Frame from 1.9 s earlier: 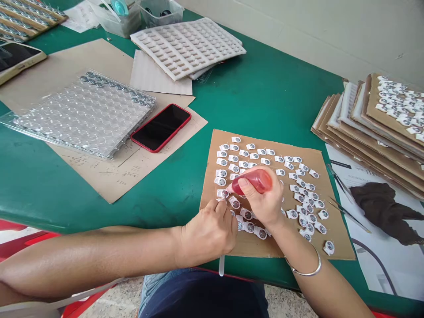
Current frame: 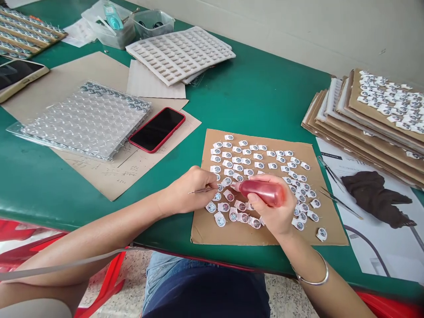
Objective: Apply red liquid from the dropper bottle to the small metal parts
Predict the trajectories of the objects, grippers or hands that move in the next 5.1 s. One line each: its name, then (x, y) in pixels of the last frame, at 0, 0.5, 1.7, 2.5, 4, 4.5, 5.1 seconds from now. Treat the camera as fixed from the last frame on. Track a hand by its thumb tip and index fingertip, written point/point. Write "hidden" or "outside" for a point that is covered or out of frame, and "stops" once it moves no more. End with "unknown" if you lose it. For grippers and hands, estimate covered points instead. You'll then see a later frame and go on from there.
red dropper bottle: (261, 192) (253, 193) (251, 195) (251, 193) (253, 189) (250, 190) (248, 191)
metal tweezers: (203, 190) (204, 190) (204, 189) (203, 188) (202, 182) (201, 180) (200, 176)
left hand: (213, 190)/(215, 197) (212, 191)/(215, 198) (210, 191)/(215, 197) (209, 190)/(213, 196) (211, 189)/(214, 194) (213, 188)/(215, 192) (214, 186)/(213, 188)
right hand: (248, 195)/(257, 180) (243, 196)/(249, 183) (241, 198)/(247, 185) (242, 193)/(247, 183) (244, 190)/(247, 180) stops

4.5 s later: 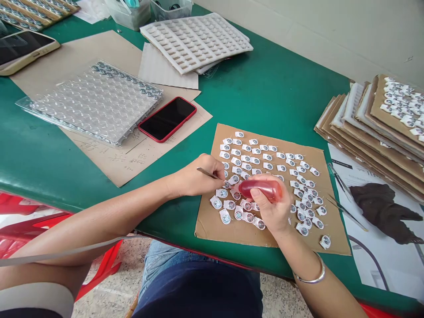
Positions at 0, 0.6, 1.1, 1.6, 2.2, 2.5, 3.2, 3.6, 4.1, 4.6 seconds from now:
red dropper bottle: (260, 190) (259, 191) (258, 190) (288, 187) (293, 187) (290, 188) (276, 186) (253, 186) stops
metal tweezers: (210, 175) (209, 170) (209, 170) (205, 169) (201, 210) (202, 210) (207, 218) (212, 238) stops
left hand: (222, 184)/(223, 188) (222, 182)/(221, 184) (222, 181)/(221, 184) (225, 182)/(226, 183) (216, 205)/(220, 205) (217, 203)/(220, 205) (221, 208)/(223, 213) (219, 217)/(219, 222) stops
right hand: (251, 191)/(255, 180) (250, 191)/(255, 180) (249, 192)/(255, 179) (288, 185)/(285, 176) (287, 180)/(292, 170) (286, 182)/(291, 171) (268, 181)/(274, 171) (239, 185)/(247, 179) stops

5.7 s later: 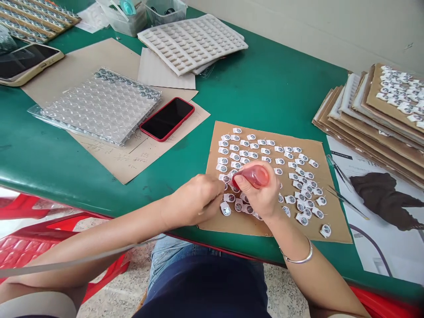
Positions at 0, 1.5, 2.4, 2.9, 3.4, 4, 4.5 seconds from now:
red dropper bottle: (251, 178) (256, 202) (255, 206) (255, 206) stops
metal tweezers: (208, 206) (207, 179) (207, 177) stops
left hand: (219, 195)/(215, 204) (214, 185)/(216, 191) (215, 185)/(217, 190) (216, 185)/(217, 190) stops
right hand: (235, 177)/(246, 170) (245, 200)/(254, 189) (245, 203)/(253, 193) (243, 204)/(253, 194) (243, 205)/(252, 195) stops

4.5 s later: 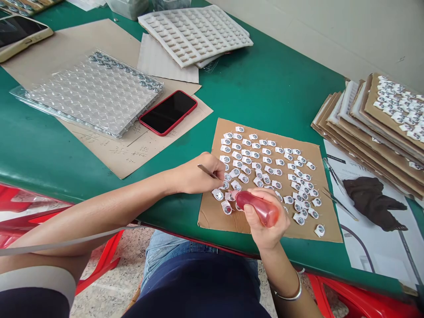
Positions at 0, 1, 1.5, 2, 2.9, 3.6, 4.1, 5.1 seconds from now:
red dropper bottle: (256, 208) (255, 207) (257, 208) (293, 189) (294, 179) (287, 182) (258, 186) (249, 186)
metal tweezers: (210, 172) (210, 172) (210, 173) (210, 170) (190, 202) (194, 205) (196, 235) (199, 242)
left hand: (221, 184)/(221, 187) (221, 184)/(219, 187) (221, 184)/(220, 187) (220, 183)/(219, 186) (213, 201)/(214, 202) (210, 203)/(213, 205) (216, 219)/(214, 224) (216, 221)/(215, 223)
right hand: (245, 205)/(254, 194) (242, 206)/(252, 194) (245, 206)/(255, 195) (298, 185)/(286, 178) (310, 168)/(292, 167) (302, 171)/(285, 173) (252, 181)/(251, 178) (239, 183)/(242, 178)

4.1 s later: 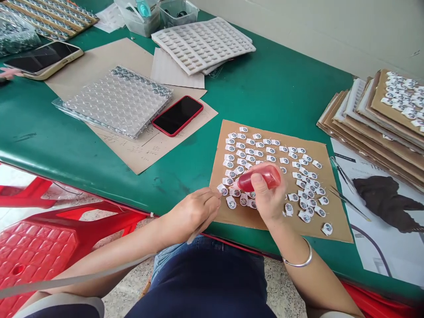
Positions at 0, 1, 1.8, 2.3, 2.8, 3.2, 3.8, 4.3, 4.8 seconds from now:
red dropper bottle: (259, 179) (251, 179) (250, 179) (252, 178) (254, 181) (254, 182) (262, 186) (255, 185) (254, 187)
metal tweezers: (202, 223) (205, 231) (205, 231) (205, 230) (202, 225) (202, 221) (207, 176) (204, 174) (204, 173)
left hand: (220, 210)/(219, 215) (220, 212)/(220, 214) (221, 211)/(218, 216) (220, 211)/(219, 216) (218, 208)/(217, 216) (220, 208)/(219, 216) (219, 188)/(219, 192) stops
right hand: (253, 174)/(253, 172) (241, 176)/(245, 173) (241, 176)/(245, 172) (243, 175)/(247, 171) (243, 178)/(250, 172) (241, 182)/(248, 175) (252, 182)/(257, 177) (243, 184)/(249, 178) (242, 186)/(250, 180)

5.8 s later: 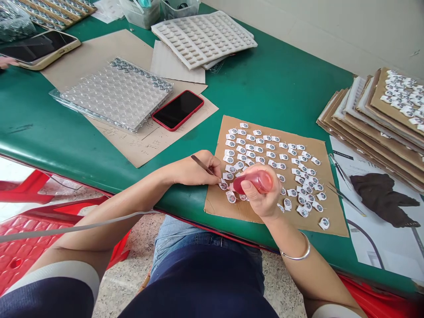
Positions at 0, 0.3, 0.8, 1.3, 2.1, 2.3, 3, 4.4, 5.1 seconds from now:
red dropper bottle: (252, 183) (252, 183) (252, 183) (251, 184) (250, 183) (250, 183) (308, 163) (268, 171) (262, 172)
metal tweezers: (205, 167) (205, 167) (205, 167) (205, 166) (205, 165) (205, 165) (205, 186) (229, 225) (231, 231)
left hand: (220, 181)/(220, 185) (220, 182)/(219, 184) (220, 182)/(219, 184) (220, 182)/(219, 184) (220, 182)/(219, 184) (220, 181)/(219, 183) (226, 184)/(226, 186) (235, 207)/(235, 213) (236, 208)/(233, 215)
right hand: (241, 182)/(247, 175) (241, 182)/(247, 176) (241, 183)/(247, 176) (239, 183)/(246, 176) (237, 183)/(245, 175) (237, 183)/(245, 175) (315, 153)/(299, 156) (259, 168)/(262, 166) (251, 170)/(256, 167)

